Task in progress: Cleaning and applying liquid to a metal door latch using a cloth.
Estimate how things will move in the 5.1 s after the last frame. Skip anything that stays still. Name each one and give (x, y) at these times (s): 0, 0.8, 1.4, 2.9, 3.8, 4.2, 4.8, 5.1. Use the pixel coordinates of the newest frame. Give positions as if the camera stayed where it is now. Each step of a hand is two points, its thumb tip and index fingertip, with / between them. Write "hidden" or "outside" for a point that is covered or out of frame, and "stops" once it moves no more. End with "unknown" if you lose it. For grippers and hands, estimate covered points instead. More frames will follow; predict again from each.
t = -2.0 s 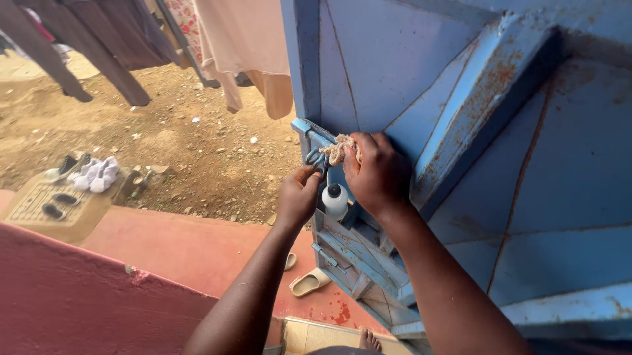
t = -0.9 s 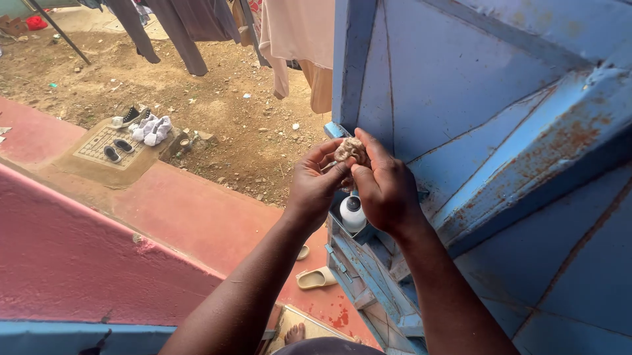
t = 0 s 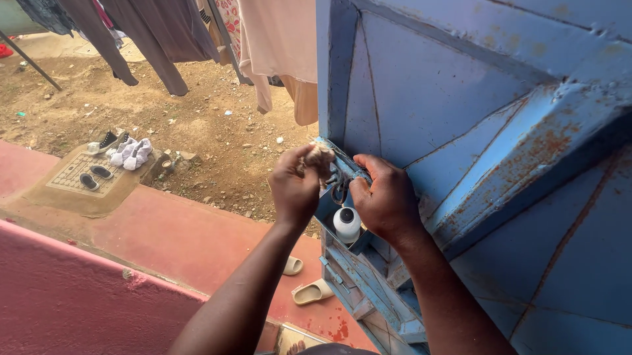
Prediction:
crumpled beige cloth: (319, 158) (320, 171) (320, 171) (320, 170) (323, 186) (315, 193) (308, 202) (316, 170)
left hand: (313, 161)/(314, 146) (331, 175)/(321, 159) (323, 175)/(323, 160) (319, 178)/(317, 162) (324, 191)/(324, 181) (318, 199)/(314, 193) (309, 205)/(301, 202) (318, 174)/(318, 165)

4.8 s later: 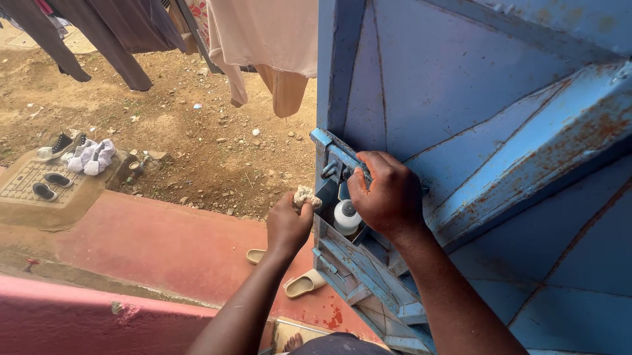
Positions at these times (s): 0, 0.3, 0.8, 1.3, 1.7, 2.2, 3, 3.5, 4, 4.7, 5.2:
crumpled beige cloth: (306, 197) (313, 164) (313, 153) (297, 143) (330, 132) (328, 138) (324, 134) (332, 130) (336, 131) (313, 134) (313, 120)
left hand: (308, 200)/(299, 197) (316, 168)/(315, 158) (315, 159)/(314, 149) (299, 147)/(301, 139) (321, 143)/(328, 125) (324, 141)/(330, 131) (337, 134)/(326, 126) (329, 131)/(325, 126) (330, 134)/(333, 130) (305, 124)/(312, 123) (307, 110)/(314, 108)

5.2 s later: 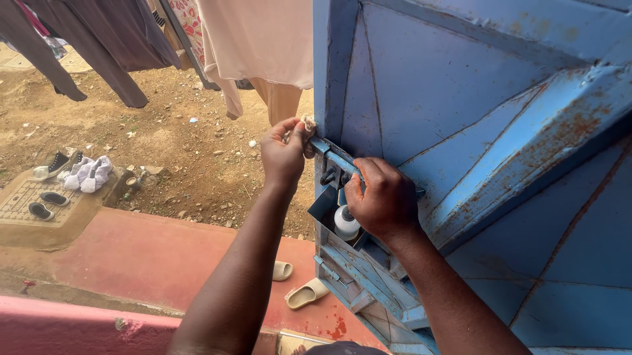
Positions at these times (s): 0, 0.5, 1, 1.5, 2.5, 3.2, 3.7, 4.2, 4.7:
crumpled beige cloth: (307, 132) (307, 115) (308, 146) (311, 180) (317, 193) (346, 251) (371, 246) (357, 243) (355, 247)
left hand: (301, 122)/(307, 120) (302, 106)/(306, 101) (306, 142)/(310, 140) (311, 176)/(310, 174) (315, 194)/(312, 193) (352, 241)/(348, 239) (351, 239)/(354, 233) (335, 239)/(347, 233) (333, 237)/(350, 229)
right hand: (357, 177)/(357, 163) (357, 177)/(358, 162) (358, 178)/(358, 164) (354, 177)/(356, 164) (356, 172)/(355, 161) (343, 263)/(356, 237) (367, 253)/(380, 242) (364, 247)/(368, 236) (362, 246)/(366, 233)

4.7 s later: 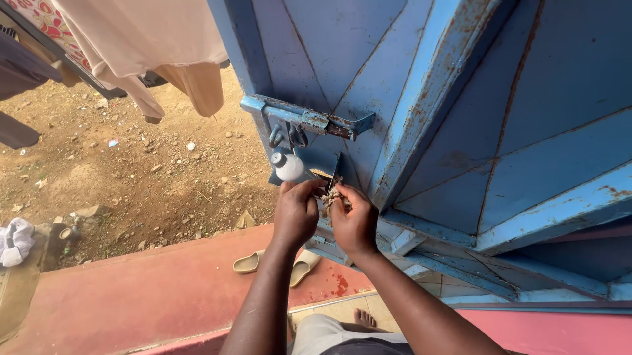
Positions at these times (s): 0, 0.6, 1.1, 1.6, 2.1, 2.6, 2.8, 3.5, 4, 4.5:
crumpled beige cloth: (333, 198) (333, 195) (333, 195) (349, 176) (342, 185) (340, 186) (335, 202) (339, 187) (340, 191) (339, 198)
left hand: (309, 197)/(322, 184) (316, 185)/(318, 178) (328, 185)/(324, 184) (320, 173)/(319, 182) (311, 200)/(324, 189) stops
right hand: (339, 195)/(338, 182) (344, 196)/(338, 185) (348, 195)/(346, 179) (345, 183)/(353, 169) (334, 189)/(339, 175) (332, 191)/(336, 179) (328, 203)/(332, 191) (337, 193)/(349, 171) (343, 186)/(344, 176) (337, 193)/(336, 188)

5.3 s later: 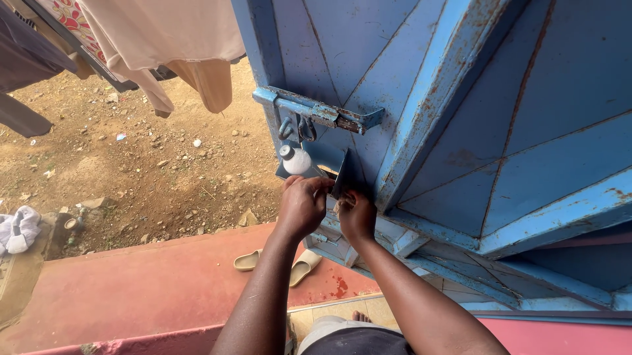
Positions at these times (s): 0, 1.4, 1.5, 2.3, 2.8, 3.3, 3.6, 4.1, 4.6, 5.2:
crumpled beige cloth: (343, 203) hidden hidden (351, 165) (352, 192) (351, 176) (351, 170) (348, 160) (335, 164) (330, 165)
left hand: (323, 188)/(333, 184) (323, 188)/(332, 183) (322, 187)/(332, 182) (323, 188)/(332, 182) (323, 190)/(333, 183) (323, 189)/(333, 183) (323, 189)/(334, 182) (321, 193)/(332, 184) (336, 174)/(328, 151) (327, 171)/(321, 155)
right hand: (343, 199)/(344, 190) (357, 207)/(361, 203) (357, 213)/(361, 207) (350, 183)/(346, 170) (354, 210)/(348, 187) (354, 188)/(349, 177) (353, 178)/(353, 170) (347, 174)/(350, 164) (345, 177)/(338, 163) (355, 136)/(355, 112)

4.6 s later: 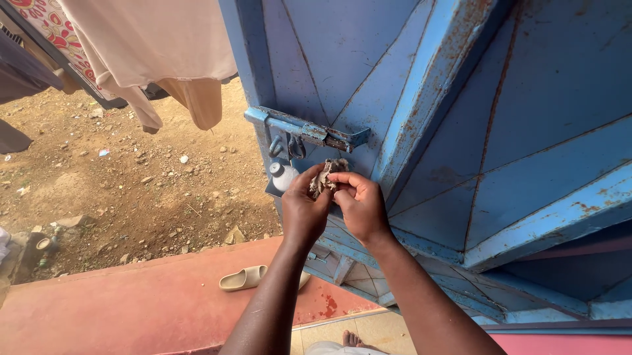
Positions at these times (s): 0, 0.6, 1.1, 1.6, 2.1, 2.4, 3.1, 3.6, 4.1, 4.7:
crumpled beige cloth: (328, 177) (322, 179) (320, 178) (319, 175) (322, 163) (319, 156) (320, 152) (313, 151) (326, 149) (324, 150)
blue metal sliding latch bolt: (309, 129) (309, 129) (309, 129) (309, 129) (314, 139) (317, 134) (323, 128) (318, 130) (316, 123) (316, 123)
left hand: (329, 187)/(321, 165) (320, 184)/(315, 169) (317, 181)/(311, 168) (316, 177)/(311, 165) (324, 164)/(323, 160) (319, 154)/(318, 154) (324, 149)/(326, 151) (320, 151)/(317, 147) (337, 152)/(329, 148) (326, 155)/(317, 148)
right hand: (337, 190)/(330, 177) (346, 151)/(346, 130) (345, 156)/(347, 131) (345, 158)/(346, 133) (347, 158)/(347, 134) (347, 161)/(349, 132) (346, 162)/(352, 128) (345, 162)/(349, 128) (349, 161)/(347, 121) (354, 162)/(349, 121)

